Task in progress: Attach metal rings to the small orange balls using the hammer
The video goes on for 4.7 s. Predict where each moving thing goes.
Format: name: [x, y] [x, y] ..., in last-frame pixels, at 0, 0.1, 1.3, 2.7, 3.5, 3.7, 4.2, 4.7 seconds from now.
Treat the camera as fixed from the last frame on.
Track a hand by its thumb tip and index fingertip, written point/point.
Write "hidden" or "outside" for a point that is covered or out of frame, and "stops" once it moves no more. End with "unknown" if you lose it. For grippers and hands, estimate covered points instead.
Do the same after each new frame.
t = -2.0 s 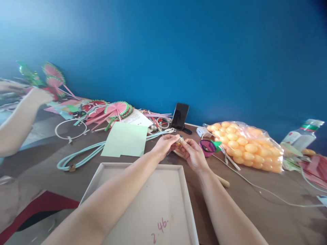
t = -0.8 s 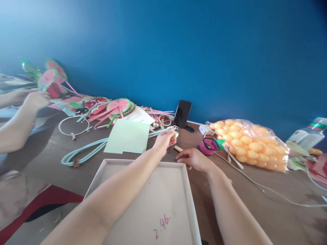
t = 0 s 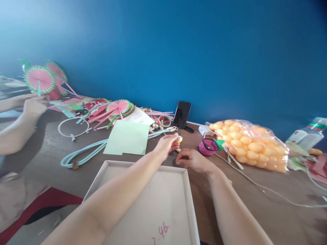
right hand: [179, 162]/[178, 162] [181, 150]/[182, 151] [188, 139]/[187, 140] [186, 141]/[187, 142] stops

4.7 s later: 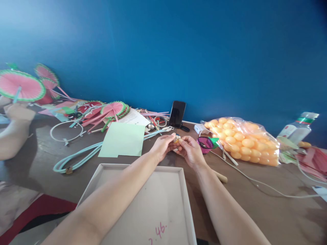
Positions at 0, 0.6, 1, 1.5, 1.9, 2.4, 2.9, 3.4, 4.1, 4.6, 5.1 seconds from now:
small orange ball with metal fittings: [177, 140] [177, 138] [177, 138] [178, 137] [179, 138] [178, 139] [178, 140] [169, 135] stops
wooden-handled hammer: [194, 161] [194, 161] [194, 161] [194, 161] [194, 161] [194, 161] [194, 161] [194, 161] [195, 149] [194, 153] [195, 149]
left hand: [176, 134]/[177, 138] [175, 133]/[177, 136] [176, 132]/[178, 136] [178, 133]/[178, 136] [179, 134]/[178, 137] [177, 134]/[178, 137] [178, 135]/[178, 138] [165, 131]/[168, 134] stops
right hand: [180, 140]/[182, 141] [180, 141]/[182, 139] [180, 141]/[182, 140] [181, 141]/[183, 139] [181, 140]/[183, 139] [183, 139]/[183, 139] [182, 139]/[182, 140] [177, 153]/[181, 152] [186, 139]/[187, 140] [182, 141]/[183, 141] [186, 140]/[187, 139]

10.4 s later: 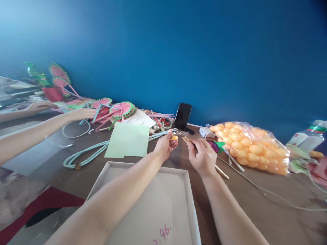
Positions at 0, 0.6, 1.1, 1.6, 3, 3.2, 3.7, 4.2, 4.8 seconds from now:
small orange ball with metal fittings: [175, 136] [173, 136] [170, 136] [171, 136] [173, 137] [174, 138] [174, 138] [181, 140] [181, 142]
wooden-handled hammer: [200, 153] [205, 155] [210, 162] [205, 167] stops
left hand: [170, 130]/[173, 135] [168, 131]/[172, 135] [167, 129]/[169, 135] [168, 130]/[170, 135] [171, 132]/[172, 136] [172, 132]/[172, 136] [172, 132]/[173, 136] [178, 134]/[180, 137] [181, 135]/[180, 140]
right hand: [189, 144]/[189, 141] [191, 143]/[191, 143] [189, 151]/[192, 153] [200, 142]/[199, 142] [213, 139]/[209, 136] [214, 140]/[210, 139] [213, 139]/[212, 138] [184, 144]/[184, 144] [186, 144]/[186, 145]

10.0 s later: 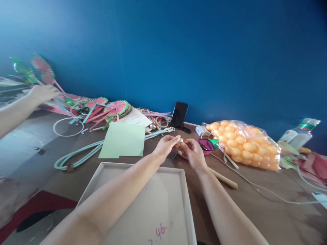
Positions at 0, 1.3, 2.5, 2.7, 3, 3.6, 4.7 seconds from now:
small orange ball with metal fittings: [180, 142] [170, 138] [171, 138] [172, 138] [172, 138] [172, 137] [172, 134]
wooden-handled hammer: [201, 165] [202, 161] [197, 153] [197, 154] [197, 153] [198, 153] [199, 150]
left hand: [181, 135]/[177, 141] [167, 132]/[169, 136] [167, 132]/[170, 136] [168, 131]/[170, 136] [168, 131]/[171, 136] stops
right hand: [181, 142]/[185, 143] [189, 150]/[188, 153] [187, 144]/[187, 142] [186, 145]/[187, 142] [187, 145]/[187, 141] [187, 146]/[187, 141] [190, 145]/[190, 140]

